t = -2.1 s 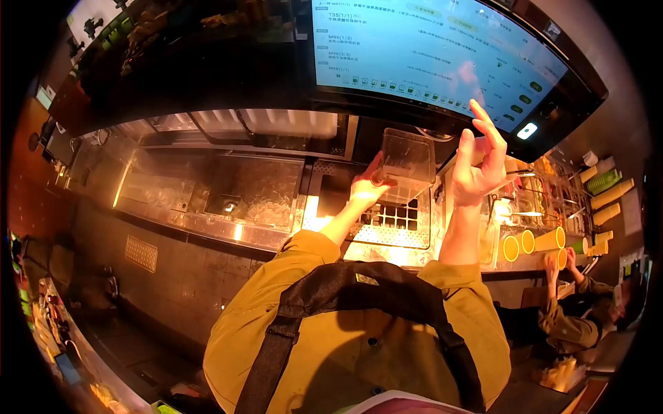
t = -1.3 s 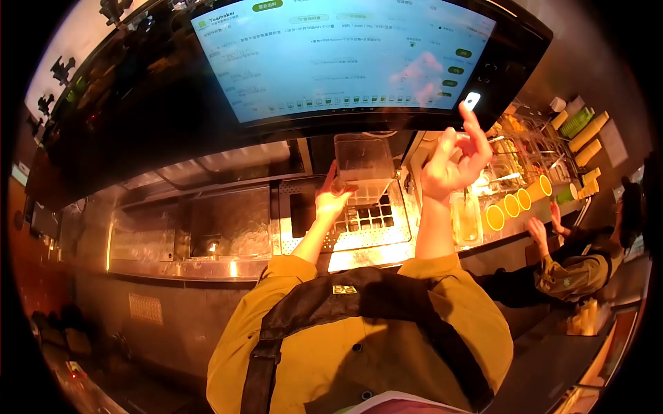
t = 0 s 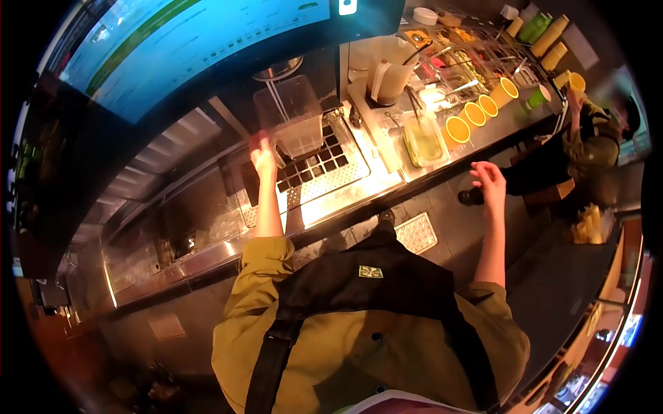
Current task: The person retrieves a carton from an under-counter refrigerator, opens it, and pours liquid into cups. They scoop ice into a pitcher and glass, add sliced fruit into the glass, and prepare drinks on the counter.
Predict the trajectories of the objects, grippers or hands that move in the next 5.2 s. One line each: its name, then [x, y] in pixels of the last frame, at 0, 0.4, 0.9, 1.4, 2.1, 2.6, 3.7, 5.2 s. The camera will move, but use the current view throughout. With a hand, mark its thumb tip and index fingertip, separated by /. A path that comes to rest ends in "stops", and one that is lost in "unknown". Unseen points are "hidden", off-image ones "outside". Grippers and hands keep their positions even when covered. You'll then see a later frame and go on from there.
clear plastic blender jug: [290, 117] [288, 126] [285, 130] [290, 128] [287, 120] [294, 119] stops
steel refrigerator door: hidden hidden hidden hidden hidden outside outside [214, 410]
left hand: [263, 131]/[263, 134] [255, 140]/[254, 153] [255, 152]/[245, 160] [262, 145]/[251, 157] [276, 141]/[260, 152] [215, 343]/[223, 339] outside outside
right hand: [479, 165]/[477, 164] [497, 99]/[494, 99] [463, 80]/[459, 82] [422, 79]/[420, 78] [447, 136]/[442, 142] [263, 287]/[270, 287] [148, 361]/[148, 360] outside

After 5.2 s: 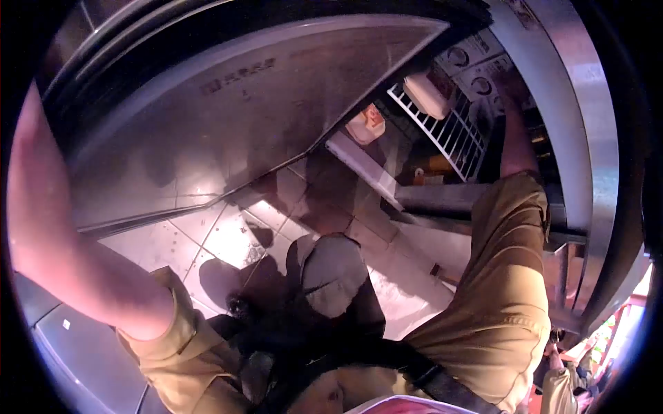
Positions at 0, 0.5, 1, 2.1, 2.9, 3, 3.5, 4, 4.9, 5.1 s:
white coconut milk carton: [495, 88] [517, 129] hidden hidden hidden hidden hidden hidden hidden hidden
steel refrigerator door: [249, 119] [274, 53] hidden hidden hidden hidden hidden hidden hidden hidden
right hand: [482, 73]/[503, 63] [515, 114]/[544, 126] unknown

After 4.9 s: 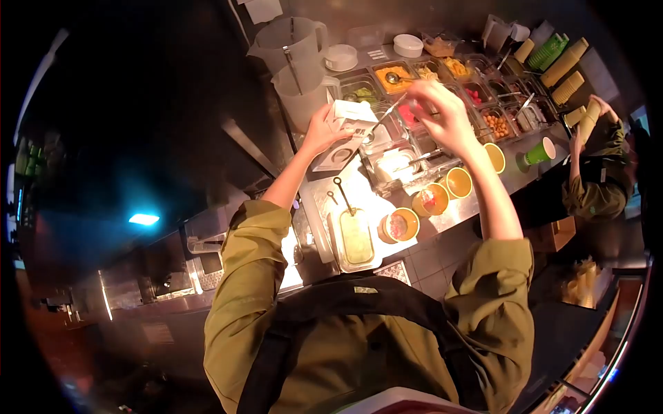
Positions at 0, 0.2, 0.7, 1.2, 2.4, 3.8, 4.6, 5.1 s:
white coconut milk carton: [342, 137] [346, 142] [352, 145] [349, 147] [359, 127] stops
small white screw cap: [440, 170] [457, 153] [460, 219] [445, 219] [450, 225] [453, 222] [453, 222] [447, 222]
left hand: [354, 131]/[344, 112] [354, 138]/[344, 121] [360, 145]/[349, 127] [343, 160]/[337, 135] [354, 133]/[356, 119] [361, 124]/[364, 113] [354, 136]/[358, 117] [355, 124]/[358, 119]
right hand: [417, 108]/[412, 93] [458, 159]/[459, 146] [457, 225]/[464, 213] [442, 225]/[448, 213] [448, 233]/[454, 218] [451, 229]/[455, 215] [451, 229]/[454, 215] [446, 229]/[450, 214]

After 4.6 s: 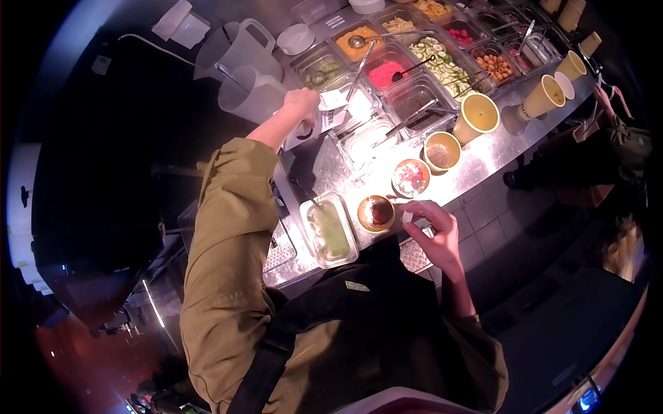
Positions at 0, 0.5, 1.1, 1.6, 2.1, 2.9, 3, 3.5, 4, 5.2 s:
white coconut milk carton: [313, 114] [311, 111] [308, 111] [303, 122] [300, 123] [241, 228] [222, 264] [170, 282] [167, 274] [195, 278]
small white screw cap: [407, 217] [401, 216] [400, 216] [392, 217] [384, 220] [322, 274] [308, 285] [263, 322] [260, 324] [275, 322]
left hand: [309, 125]/[311, 103] [305, 113]/[309, 105] [300, 107]/[305, 101] [295, 118]/[298, 116] [289, 134]/[289, 118] [238, 246]/[222, 235] [227, 283]/[212, 272] [170, 288]/[160, 280] [167, 280]/[157, 264] [200, 289]/[186, 278]
right hand: [407, 226]/[407, 208] [401, 225]/[402, 207] [401, 226]/[400, 208] [395, 226]/[392, 208] [385, 230]/[384, 213] [323, 281]/[320, 269] [310, 290]/[306, 280] [267, 326]/[260, 318] [263, 328]/[257, 321] [278, 326]/[272, 318]

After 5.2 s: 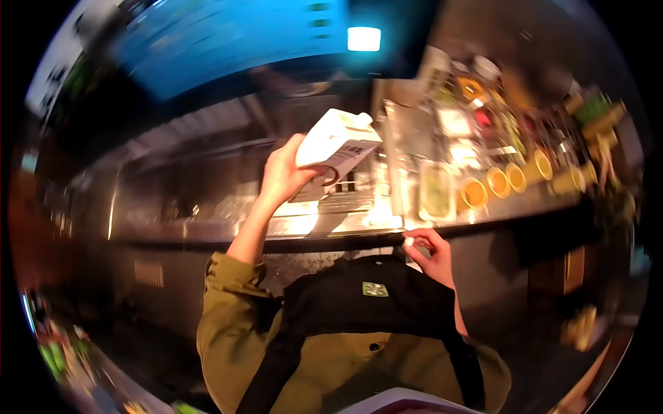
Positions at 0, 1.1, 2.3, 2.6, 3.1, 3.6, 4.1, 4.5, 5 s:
white coconut milk carton: [331, 153] [449, 105] [464, 96] [461, 97] [458, 105] [477, 102] [494, 274] [544, 294] [587, 291]
small white screw cap: [409, 242] [517, 215] [521, 209] [521, 209] [521, 199] [533, 123] [537, 261] [557, 297] hidden
left hand: [325, 170]/[313, 148] [453, 100]/[453, 101] [472, 102]/[470, 103] [469, 103]/[467, 104] [458, 100]/[459, 96] [474, 110]/[469, 94] [490, 279]/[493, 259] [539, 294]/[541, 282] [582, 288]/[585, 284]
right hand: [407, 248]/[410, 236] [516, 220]/[519, 211] [519, 213]/[522, 205] [520, 212]/[522, 205] [521, 204]/[522, 195] [533, 128]/[534, 120] [541, 269]/[540, 266] [559, 295]/[556, 303] [594, 296]/[593, 294]

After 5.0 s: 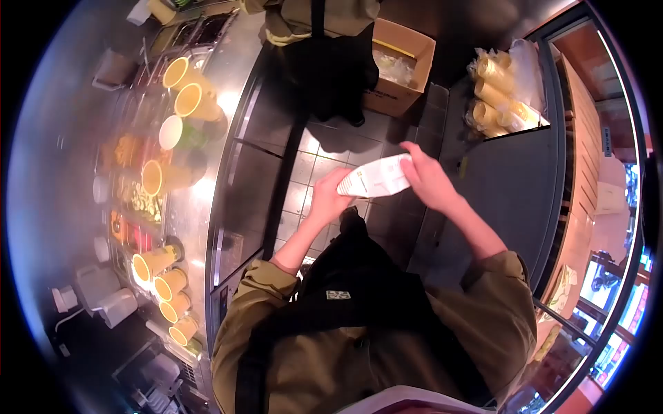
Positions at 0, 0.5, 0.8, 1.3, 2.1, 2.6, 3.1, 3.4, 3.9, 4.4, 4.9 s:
white coconut milk carton: [376, 178] [382, 146] [387, 134] [398, 55] hidden hidden hidden hidden hidden hidden hidden
steel refrigerator door: [233, 274] [233, 274] [233, 274] [233, 274] [247, 207] [242, 163] [242, 163] [242, 163] [250, 184] [260, 212] [242, 234]
steel refrigerator door: [252, 181] [252, 181] [252, 181] [252, 181] [293, 95] [333, 107] [335, 96] [339, 97] [335, 95] [316, 90] [311, 99]
left hand: [358, 189]/[355, 174] [363, 156]/[360, 141] [370, 145]/[369, 130] [233, 174]/[230, 174] [259, 202]/[257, 200] [275, 125]/[278, 124] [280, 111]/[281, 109] [260, 149]/[253, 143] [241, 210]/[241, 196] [267, 223]/[260, 214] [264, 213]/[256, 207]
right hand: [405, 161]/[406, 148] [406, 120]/[403, 113] [404, 137]/[398, 111] [410, 69]/[432, 62] [253, 110]/[252, 115] [292, 122]/[294, 119] [312, 108]/[303, 109] [313, 109]/[301, 105] [317, 107]/[306, 106] [313, 131]/[324, 104] [327, 130]/[335, 106]

